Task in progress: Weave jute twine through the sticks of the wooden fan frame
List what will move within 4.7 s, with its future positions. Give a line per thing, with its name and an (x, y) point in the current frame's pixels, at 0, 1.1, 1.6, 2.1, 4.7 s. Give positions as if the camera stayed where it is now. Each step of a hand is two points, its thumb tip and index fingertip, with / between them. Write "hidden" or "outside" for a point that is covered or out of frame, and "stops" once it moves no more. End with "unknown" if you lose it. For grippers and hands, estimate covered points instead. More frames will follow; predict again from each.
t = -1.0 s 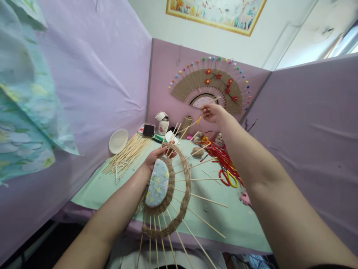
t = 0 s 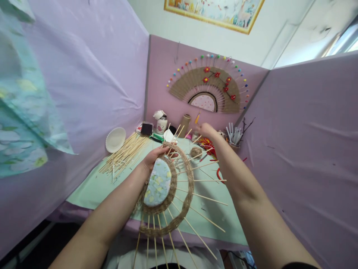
strand of jute twine: (192, 143) (183, 139) (173, 148) (175, 148) (183, 159)
right hand: (194, 123)/(196, 125) (183, 123)/(185, 125) (160, 141)/(165, 142) (164, 134)/(169, 137) (184, 145)/(184, 149)

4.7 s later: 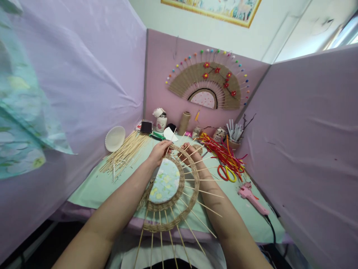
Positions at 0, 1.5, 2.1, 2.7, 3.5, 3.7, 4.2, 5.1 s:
strand of jute twine: (183, 157) (189, 152) (187, 154) (187, 150) (185, 154) (186, 159) (184, 162) (189, 155)
right hand: (185, 142)/(185, 147) (199, 138)/(199, 143) (189, 145)/(192, 149) (191, 136)/(194, 138) (186, 146)/(189, 148) (185, 160)/(187, 159) (186, 160)/(186, 160) (202, 142)/(200, 141)

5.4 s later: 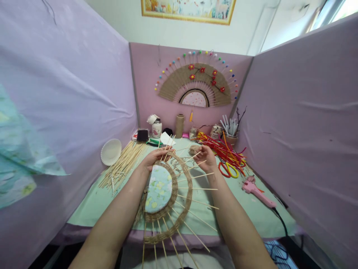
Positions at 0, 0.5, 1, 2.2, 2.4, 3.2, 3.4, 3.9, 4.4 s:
wooden stick fan frame with floral fabric center: (173, 197) (170, 195) (169, 195) (167, 194) (166, 193) (171, 185) (170, 185) (169, 170) (167, 172)
strand of jute twine: (188, 159) (179, 168) (179, 168) (189, 160) (189, 160) (183, 163) (182, 163) (192, 160) (195, 163)
left hand: (168, 152)/(170, 147) (162, 150)/(165, 144) (153, 149)/(166, 140) (151, 147)/(161, 142) (150, 147)/(160, 142) (152, 148)/(158, 142) (156, 157)/(161, 153) (158, 151)/(160, 145) (156, 155)/(158, 150)
right hand: (201, 144)/(202, 150) (181, 172)/(188, 173) (184, 168)/(191, 168) (201, 148)/(203, 154) (201, 151)/(205, 157) (182, 173)/(179, 172) (182, 174)/(182, 174) (192, 155)/(190, 157) (204, 146)/(205, 151)

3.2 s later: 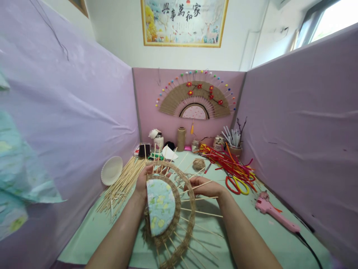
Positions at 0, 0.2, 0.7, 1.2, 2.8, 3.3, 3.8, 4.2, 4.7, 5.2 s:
wooden stick fan frame with floral fabric center: (176, 208) (174, 207) (172, 188) (170, 191) (169, 179) (170, 179) (174, 178) (185, 173) (185, 172) (175, 165)
strand of jute twine: (187, 180) (186, 181) (196, 177) (199, 180) hidden (199, 184) (198, 184) (198, 185) (197, 188) (192, 188)
left hand: (154, 165)/(160, 158) (158, 175)/(163, 170) (160, 168)/(162, 161) (158, 172)/(160, 167) (153, 166)/(154, 161) (154, 166)/(155, 160) (157, 167)/(158, 162) (166, 172)/(167, 166) (168, 176)/(170, 169) (163, 171)/(164, 164)
right hand: (187, 193)/(184, 191) (187, 193)/(187, 193) (196, 172)/(194, 174) (207, 161)/(210, 166) unknown

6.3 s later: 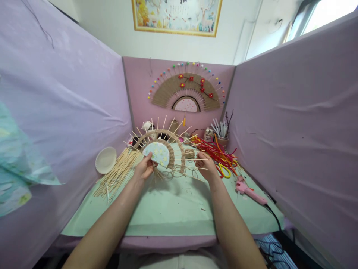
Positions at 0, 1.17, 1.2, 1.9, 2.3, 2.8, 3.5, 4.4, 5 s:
strand of jute twine: (180, 173) (184, 173) (184, 173) (184, 174) (183, 174) (182, 174) (189, 176) (182, 174) (186, 176)
right hand: (198, 153)/(200, 157) (208, 149)/(207, 155) (208, 149)/(208, 156) (203, 150)/(204, 159) unknown

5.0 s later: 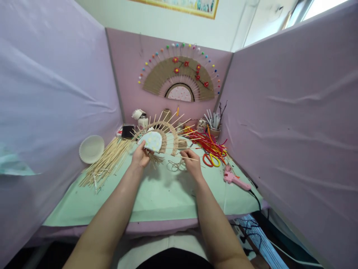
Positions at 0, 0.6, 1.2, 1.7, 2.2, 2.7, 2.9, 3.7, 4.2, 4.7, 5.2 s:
wooden stick fan frame with floral fabric center: (158, 136) (154, 138) (153, 139) (158, 139) (164, 139) (160, 137) (162, 138) (164, 138) (167, 140) stops
left hand: (145, 140)/(147, 138) (141, 142)/(142, 139) (141, 142)/(140, 140) (146, 142)/(148, 139) (150, 142)/(152, 139) (147, 143)/(149, 139) (148, 143)/(150, 139) (149, 141)/(151, 138) (152, 142)/(154, 140) stops
right hand: (182, 151)/(181, 155) (193, 148)/(193, 147) (197, 148)/(198, 145) (191, 149)/(191, 150) (186, 150)/(185, 151) (188, 152)/(189, 151) (186, 151)/(185, 151) (185, 152)/(187, 145) (177, 156)/(175, 158) (178, 154)/(177, 155) (181, 157)/(180, 157)

